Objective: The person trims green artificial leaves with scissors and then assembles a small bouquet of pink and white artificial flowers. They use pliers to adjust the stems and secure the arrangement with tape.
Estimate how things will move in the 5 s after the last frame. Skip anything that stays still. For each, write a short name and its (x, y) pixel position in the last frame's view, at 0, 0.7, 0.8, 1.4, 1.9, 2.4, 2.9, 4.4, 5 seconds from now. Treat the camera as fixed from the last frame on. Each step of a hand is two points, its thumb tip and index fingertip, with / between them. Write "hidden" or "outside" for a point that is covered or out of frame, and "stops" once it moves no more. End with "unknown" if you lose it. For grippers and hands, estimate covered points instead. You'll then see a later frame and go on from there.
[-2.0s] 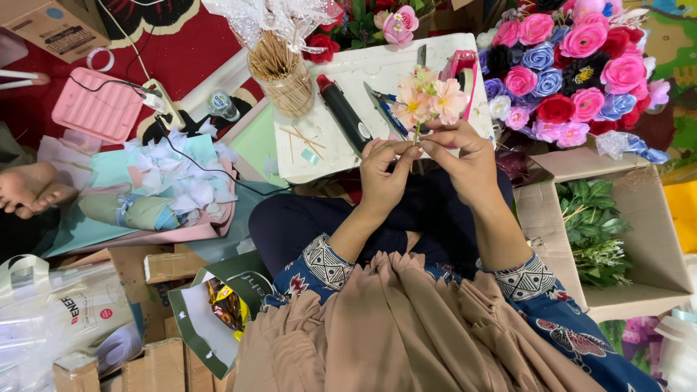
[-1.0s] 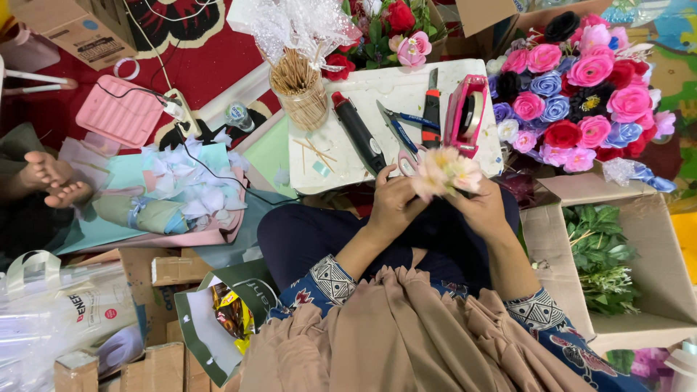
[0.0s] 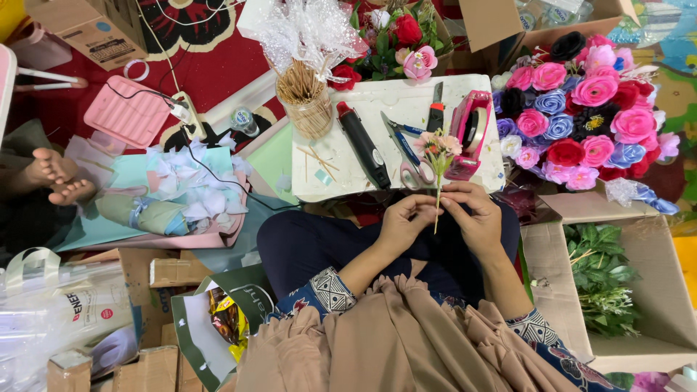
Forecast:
pale pink artificial flower sprig: (439, 156) (466, 195) (469, 202) (470, 233) (476, 273) (463, 197) (451, 105) (451, 119) (461, 130)
left hand: (441, 213)/(440, 199) (436, 210)/(441, 208) (435, 213)/(441, 210) (447, 248)/(449, 246) (452, 296)/(456, 298) (440, 231)/(446, 228) (427, 152)/(431, 149) (420, 156)/(425, 159) (423, 152)/(426, 147)
right hand: (441, 199)/(442, 193) (449, 207)/(458, 192) (466, 218)/(461, 189) (452, 244)/(459, 232) (462, 285)/(466, 278) (443, 224)/(452, 219) (426, 145)/(429, 140) (424, 153)/(422, 146) (422, 147)/(423, 138)

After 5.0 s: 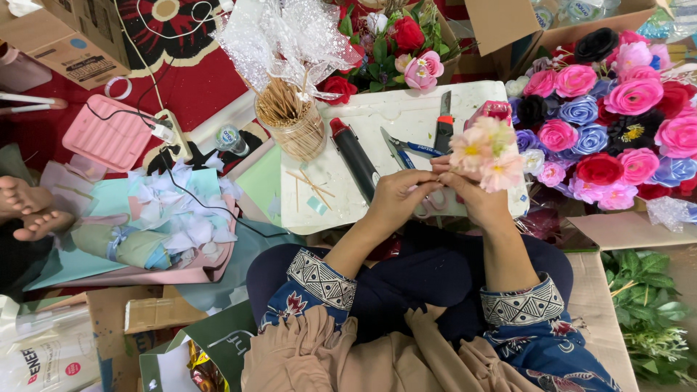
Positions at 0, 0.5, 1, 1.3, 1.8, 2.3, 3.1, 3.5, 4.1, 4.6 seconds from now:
pale pink artificial flower sprig: (484, 156) (477, 136) (436, 147) (404, 148) (418, 130) (412, 135) (456, 147) (481, 154) (478, 153) (472, 160)
left hand: (437, 184)/(441, 177) (445, 195)/(451, 197) (441, 181)/(430, 163) (423, 172)/(415, 162) (424, 170)/(420, 165) (424, 171)/(422, 165) (466, 184)/(460, 179) (482, 196)/(477, 190) (480, 193)/(476, 192) (479, 202)/(475, 202)
right hand: (436, 176)/(435, 164) (445, 186)/(440, 180) (433, 173)/(440, 172) (420, 180)/(422, 174) (417, 182)/(417, 177) (423, 173)/(422, 173) (516, 164)/(519, 167) (500, 165)/(497, 172) (490, 166)/(493, 167) (492, 170)/(498, 173)

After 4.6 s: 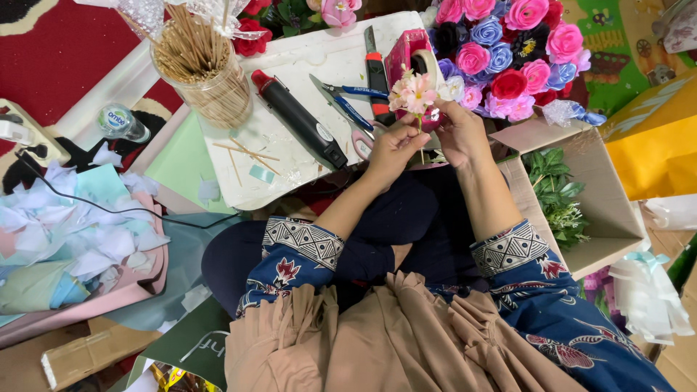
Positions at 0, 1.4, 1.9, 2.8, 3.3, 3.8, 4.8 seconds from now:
pale pink artificial flower sprig: (414, 95) (411, 94) (412, 93) (372, 1) outside (388, 5) (427, 38)
left hand: (429, 136)/(424, 138) (432, 136)/(426, 136) (431, 133)/(427, 133) (353, 91)/(356, 76) (361, 92)/(364, 83) (364, 93)/(368, 86) (378, 103)/(382, 94)
right hand: (434, 101)/(439, 104) (432, 126)/(434, 134) (432, 126)/(434, 131) (437, 137)/(440, 139) (397, 109)/(405, 104) (373, 88)/(380, 85) (382, 92)/(372, 90)

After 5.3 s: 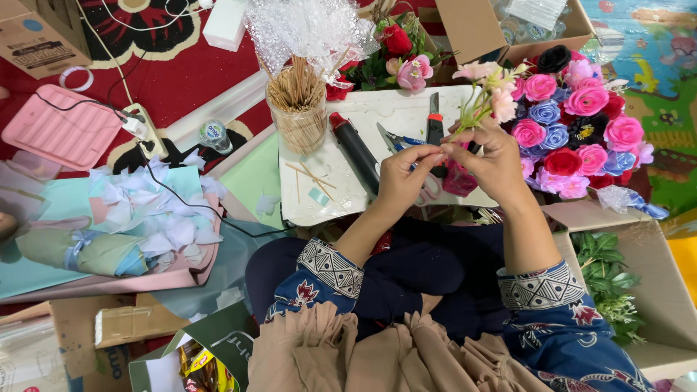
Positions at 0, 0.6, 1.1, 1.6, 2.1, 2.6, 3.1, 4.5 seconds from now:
pale pink artificial flower sprig: (485, 95) (498, 105) (505, 113) (505, 126) (501, 134) (527, 141) (541, 159) (568, 181)
left hand: (442, 155)/(444, 149) (447, 157)/(451, 153) (455, 168)/(456, 164) (458, 170)/(460, 165) (461, 179)/(464, 174) (468, 187)/(474, 181) (466, 191)/(478, 186) (478, 200)/(485, 197)
right hand: (444, 150)/(450, 144) (451, 153)/(456, 149) (454, 160)/(462, 147) (460, 164)/(463, 160) (467, 175)/(473, 169) (473, 184)/(478, 177) (473, 190)/(477, 186) (484, 195)/(486, 187)

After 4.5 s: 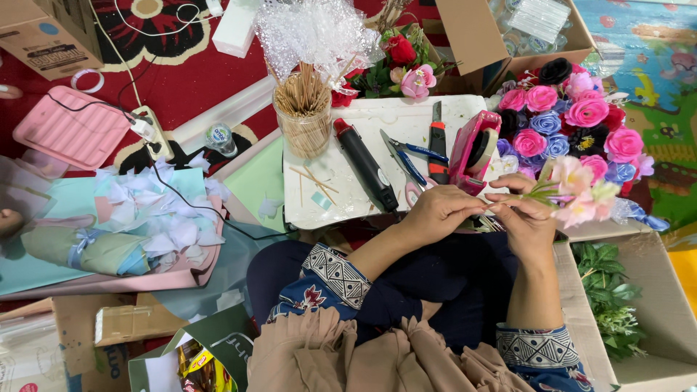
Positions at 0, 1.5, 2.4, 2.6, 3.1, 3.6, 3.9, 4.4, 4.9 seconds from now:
pale pink artificial flower sprig: (572, 192) (508, 142) (486, 117) (486, 119) (435, 133) (447, 139) (437, 130) (439, 114) (467, 143)
left hand: (482, 209)/(489, 206) (452, 187)/(458, 186) (456, 188)/(462, 184) (452, 174)/(448, 152) (442, 164)/(436, 156) (443, 165)/(438, 158) (443, 164)/(440, 158) (438, 162)/(435, 156) (450, 174)/(450, 168)
right hand: (488, 204)/(490, 196) (455, 176)/(458, 178) (455, 173)/(460, 182) (454, 165)/(463, 168) (431, 175)/(435, 169) (429, 172)/(435, 170) (428, 169)/(436, 170) (424, 170)/(433, 171) (429, 186)/(439, 188)

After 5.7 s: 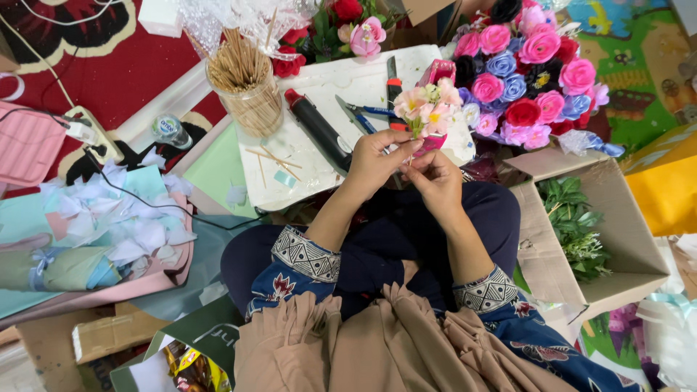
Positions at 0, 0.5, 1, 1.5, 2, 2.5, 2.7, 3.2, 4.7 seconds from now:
pale pink artificial flower sprig: (426, 111) (439, 133) (492, 157) (689, 163) (623, 116) (528, 129) (517, 127) (502, 128) (500, 118)
left hand: (422, 145)/(417, 134) (430, 157)/(426, 149) (462, 183)/(462, 175) (444, 156)/(445, 155) (440, 147)/(443, 145) (434, 139)/(436, 135) (434, 138)/(436, 133) (431, 137)/(435, 135) (426, 137)/(430, 134)
right hand: (401, 167)/(411, 164) (427, 160)/(437, 146) (474, 177)/(482, 169) (631, 172)/(650, 179) (586, 109)/(598, 105) (511, 126)/(521, 115) (503, 125)/(509, 113) (501, 129)/(497, 122) (496, 129)/(507, 114)

